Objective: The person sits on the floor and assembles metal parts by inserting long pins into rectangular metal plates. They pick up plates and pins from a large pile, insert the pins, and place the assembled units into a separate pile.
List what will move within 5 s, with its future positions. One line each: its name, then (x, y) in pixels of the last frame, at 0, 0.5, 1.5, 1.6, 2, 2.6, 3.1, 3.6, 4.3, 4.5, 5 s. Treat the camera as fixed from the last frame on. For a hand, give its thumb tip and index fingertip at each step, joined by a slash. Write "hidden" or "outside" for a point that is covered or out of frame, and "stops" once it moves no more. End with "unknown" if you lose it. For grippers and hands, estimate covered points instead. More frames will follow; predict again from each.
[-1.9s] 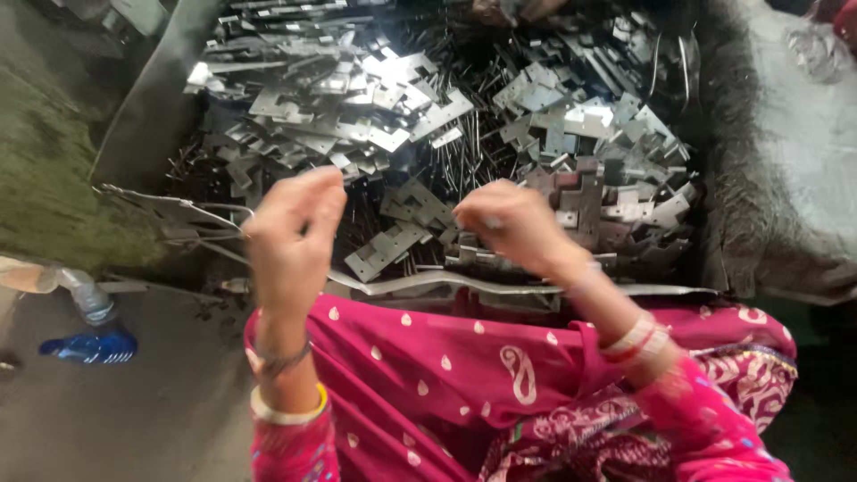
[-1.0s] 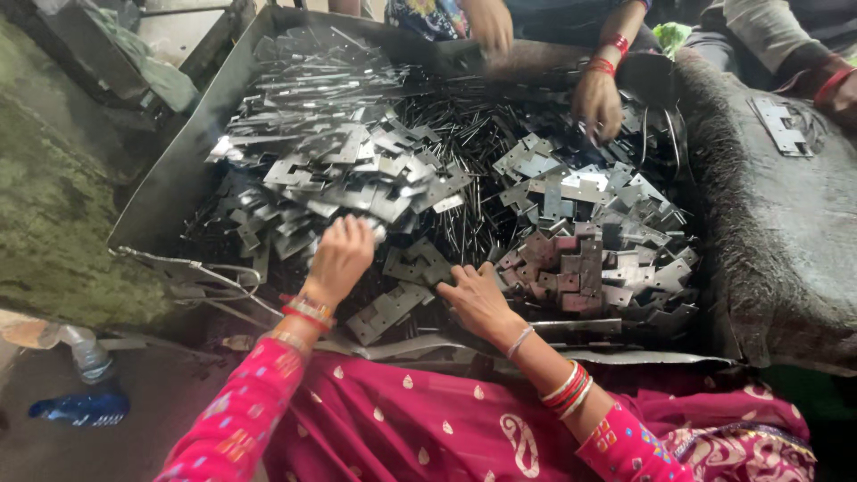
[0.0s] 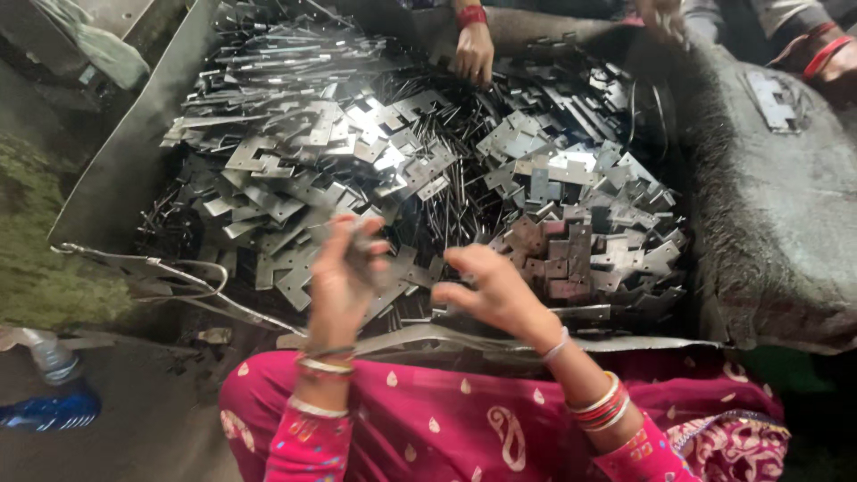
notched steel hinge plate: (362, 257) (403, 227) (427, 227) (368, 222) (395, 268) (398, 271) (404, 276) (403, 280) (554, 148) (766, 165) hidden
notched steel hinge plate: hidden hidden (571, 311) (583, 297) (499, 316) (456, 282) (422, 273) (423, 277) (568, 141) (787, 156) hidden
long metal pin: hidden hidden hidden (426, 246) (424, 251) (420, 259) (418, 265) (420, 264) hidden hidden hidden
left hand: (335, 219)/(351, 212) (417, 244)/(414, 242) (437, 235)/(427, 233) (396, 208)/(401, 213) (409, 246)/(420, 241) (403, 247)/(411, 229) (392, 241)/(412, 231) (390, 242)/(412, 232) (407, 283)/(420, 249) (421, 303)/(440, 264) (411, 247)/(405, 228)
right hand: (439, 295)/(446, 266) (458, 317)/(441, 294) (584, 290)/(569, 286) (592, 274)/(582, 275) (524, 264)/(527, 246) (477, 297)/(489, 290) (464, 218)/(492, 175) (523, 77)/outside (580, 190)/(591, 171) (778, 178)/(801, 161) (856, 127)/(755, 95)

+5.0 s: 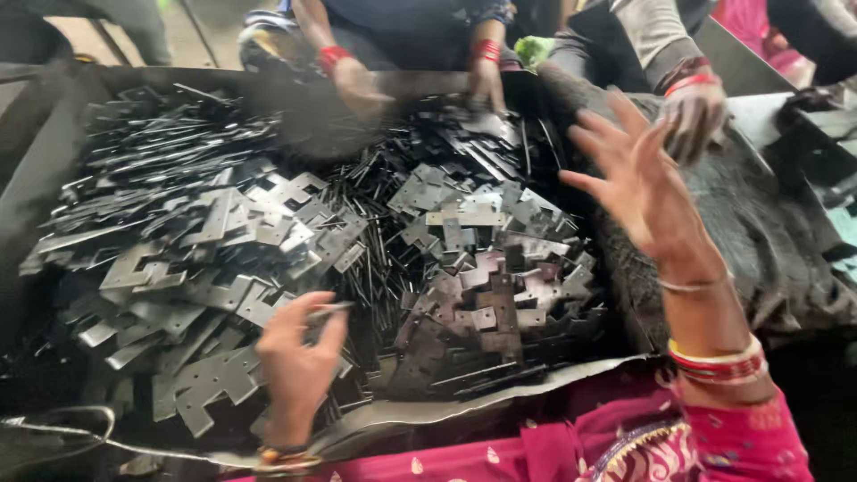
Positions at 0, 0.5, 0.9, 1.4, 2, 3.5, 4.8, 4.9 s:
notched steel hinge plate: (325, 312) (226, 339) (246, 321) (342, 309) (343, 310) (347, 344) (673, 191) (658, 188)
notched steel hinge plate: hidden hidden (407, 302) (407, 336) (448, 320) (362, 339) (691, 188) (688, 188)
notched steel hinge plate: hidden hidden hidden hidden hidden hidden (266, 307) (226, 306)
left hand: (338, 316)/(326, 300) (213, 338)/(209, 318) (239, 335)/(252, 304) (348, 308)/(345, 311) (351, 315)/(346, 316) (326, 304)/(360, 297) (229, 308)/(231, 310) (174, 310)/(190, 310)
right hand: (676, 131)/(601, 111) (417, 351)/(420, 324) (411, 350)/(407, 347) (422, 366)/(412, 357) (511, 292)/(469, 310) (395, 317)/(393, 297) (693, 195)/(707, 185) (684, 182)/(724, 174)

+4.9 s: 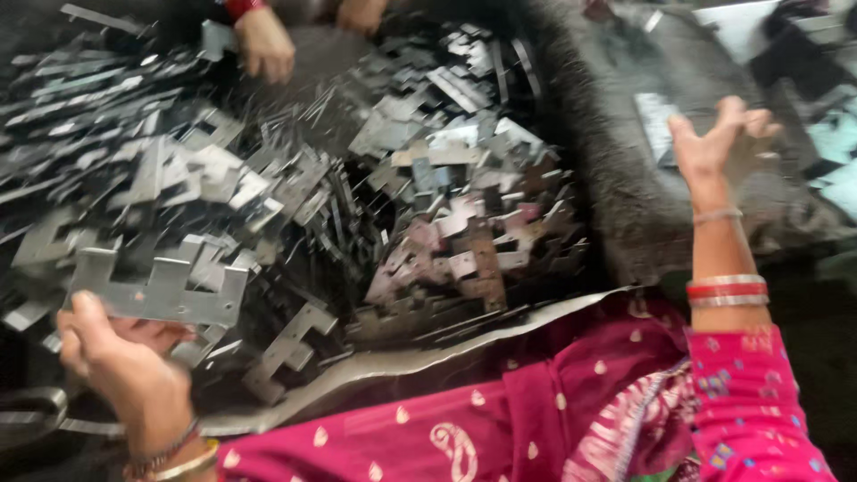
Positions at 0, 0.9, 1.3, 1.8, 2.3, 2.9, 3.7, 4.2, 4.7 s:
notched steel hinge plate: (676, 126) (652, 130) hidden hidden hidden hidden hidden hidden hidden
notched steel hinge plate: (158, 288) (281, 299) (280, 291) (179, 337) (251, 318) (283, 327) (648, 113) (631, 114) (631, 114)
notched steel hinge plate: hidden hidden hidden (355, 291) (338, 269) (302, 321) (661, 109) (642, 114) (642, 114)
notched steel hinge plate: hidden hidden hidden hidden hidden hidden (283, 327) (109, 338) (306, 260)
left hand: (86, 300)/(111, 296) (295, 294)/(296, 292) (297, 284)/(299, 276) (199, 275)/(215, 262) (268, 278)/(285, 262) (289, 278)/(324, 254) (299, 338)/(282, 333) (71, 316)/(107, 293) (312, 260)/(311, 255)
right hand: (673, 119)/(715, 110) (381, 317)/(377, 311) (418, 290)/(451, 281) (360, 321)/(357, 313) (359, 264)/(360, 239) (342, 325)/(334, 292) (658, 114)/(703, 93) (350, 326)/(356, 304) (386, 341)/(376, 326)

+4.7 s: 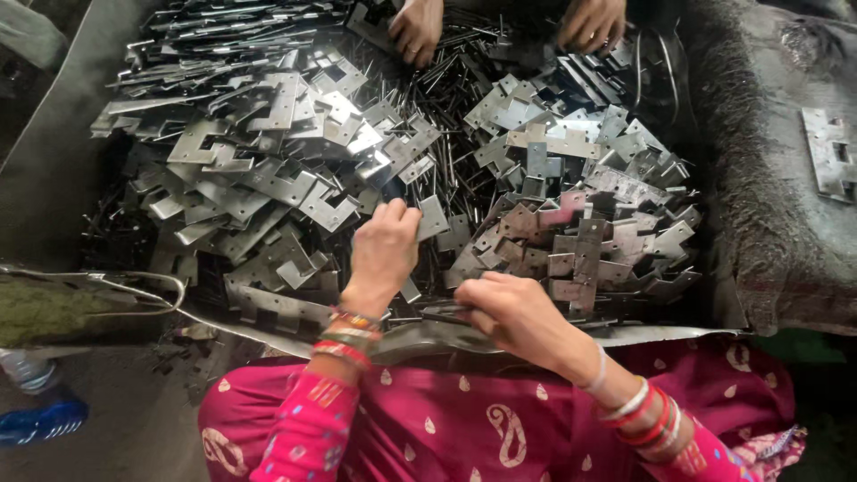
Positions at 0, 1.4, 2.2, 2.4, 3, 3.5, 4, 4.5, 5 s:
notched steel hinge plate: (416, 225) (411, 271) outside (842, 165) stops
notched steel hinge plate: (449, 312) (430, 270) outside (853, 170) (853, 170) hidden hidden hidden hidden
notched steel hinge plate: hidden hidden (412, 286) (423, 277) (279, 243) (412, 287) (334, 248) (384, 265) (435, 276)
notched steel hinge plate: hidden hidden hidden hidden (484, 283) (489, 238) (504, 195) (401, 262) (450, 268)
long metal pin: hidden hidden hidden hidden hidden hidden (354, 227) (404, 256) (456, 257)
left hand: (416, 227)/(416, 222) (401, 232)/(437, 225) (396, 295)/(388, 275) (408, 291)/(395, 273) (229, 206)/(264, 209) (402, 296)/(405, 292) (340, 228)/(357, 217) (370, 230)/(410, 229) (376, 234)/(344, 205)
right hand: (473, 320)/(468, 303) (448, 289)/(450, 254) outside (847, 168)/outside (486, 312)/(490, 309) (537, 235)/(543, 222) (553, 227)/(556, 213) (427, 339)/(438, 291) (465, 292)/(459, 279)

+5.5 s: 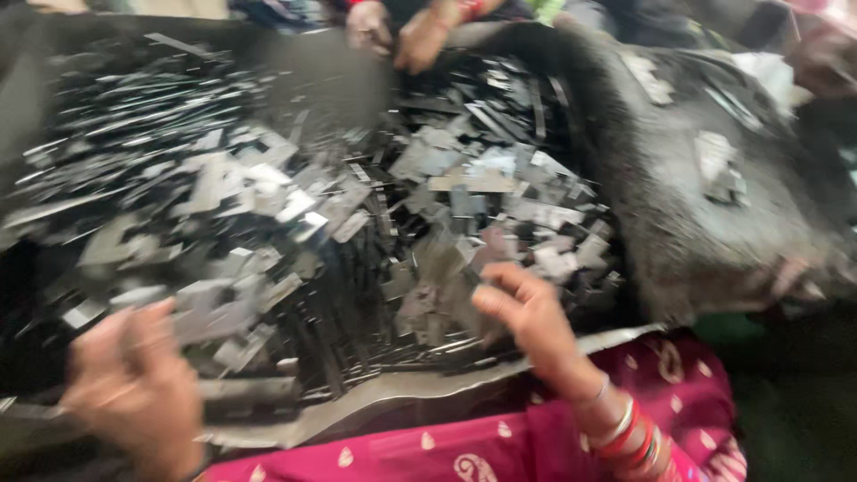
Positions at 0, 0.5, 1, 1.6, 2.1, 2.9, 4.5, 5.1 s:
notched steel hinge plate: (439, 288) (700, 165) (661, 176) (661, 176) (661, 176) hidden hidden hidden
notched steel hinge plate: (455, 284) (714, 162) (666, 178) (666, 178) hidden hidden hidden hidden
notched steel hinge plate: (188, 315) (114, 346) (305, 357) (369, 359) (363, 345) (330, 341) (745, 171) (745, 171)
notched steel hinge plate: hidden hidden hidden (470, 271) (443, 305) (337, 351) (758, 172) hidden
notched steel hinge plate: hidden hidden hidden hidden hidden hidden (154, 335) (304, 320)
left hand: (153, 314)/(135, 314) (76, 341)/(74, 329) (279, 325)/(311, 352) (347, 372)/(357, 366) (352, 369)/(345, 359) (290, 313)/(327, 298) (147, 317)/(121, 289) (325, 332)/(311, 329)
right hand: (479, 298)/(472, 283) (672, 174)/(711, 159) (427, 363)/(426, 355) (509, 266)/(504, 268) (485, 290)/(469, 291) (363, 400)/(358, 348) (735, 173)/(766, 163) (425, 350)/(420, 344)

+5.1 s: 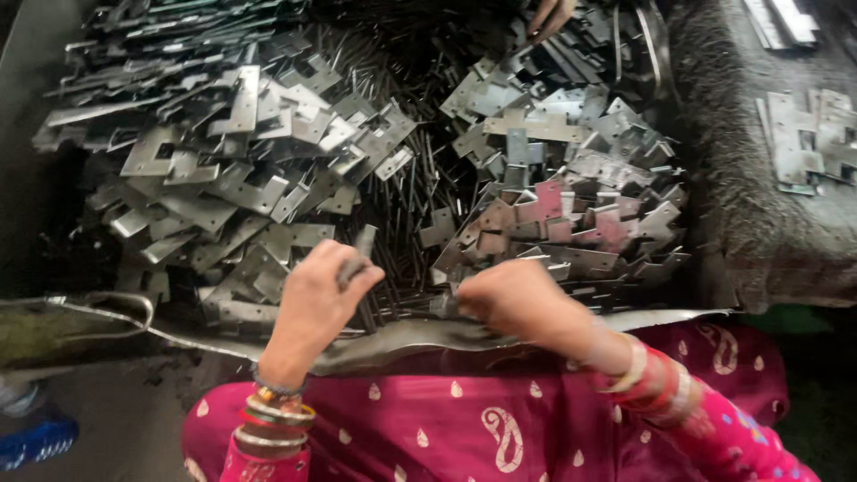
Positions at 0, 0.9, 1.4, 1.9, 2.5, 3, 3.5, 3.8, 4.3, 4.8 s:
notched steel hinge plate: (358, 257) (412, 268) (356, 236) (360, 269) (413, 279) (447, 279) (801, 124) (779, 71) hidden hidden
notched steel hinge plate: (455, 301) (518, 276) (520, 269) (497, 257) (439, 294) (463, 277) (825, 123) (803, 69) hidden hidden
notched steel hinge plate: hidden hidden hidden hidden hidden hidden hidden (293, 258) (361, 261) (361, 256)
left hand: (377, 273)/(363, 268) (410, 282)/(398, 275) (368, 253)/(352, 248) (356, 232)/(381, 229) (392, 244)/(433, 234) (351, 241)/(331, 217) (310, 232)/(303, 219) (231, 224)/(236, 208) (351, 221)/(396, 233) (364, 270)/(354, 263)
right hand: (473, 309)/(468, 302) (527, 286)/(523, 256) (540, 281)/(540, 251) (523, 265)/(519, 235) (449, 309)/(450, 268) (478, 297)/(469, 273) (813, 134)/(835, 120) (809, 73)/(825, 72) (557, 242)/(564, 217) (497, 294)/(489, 288)

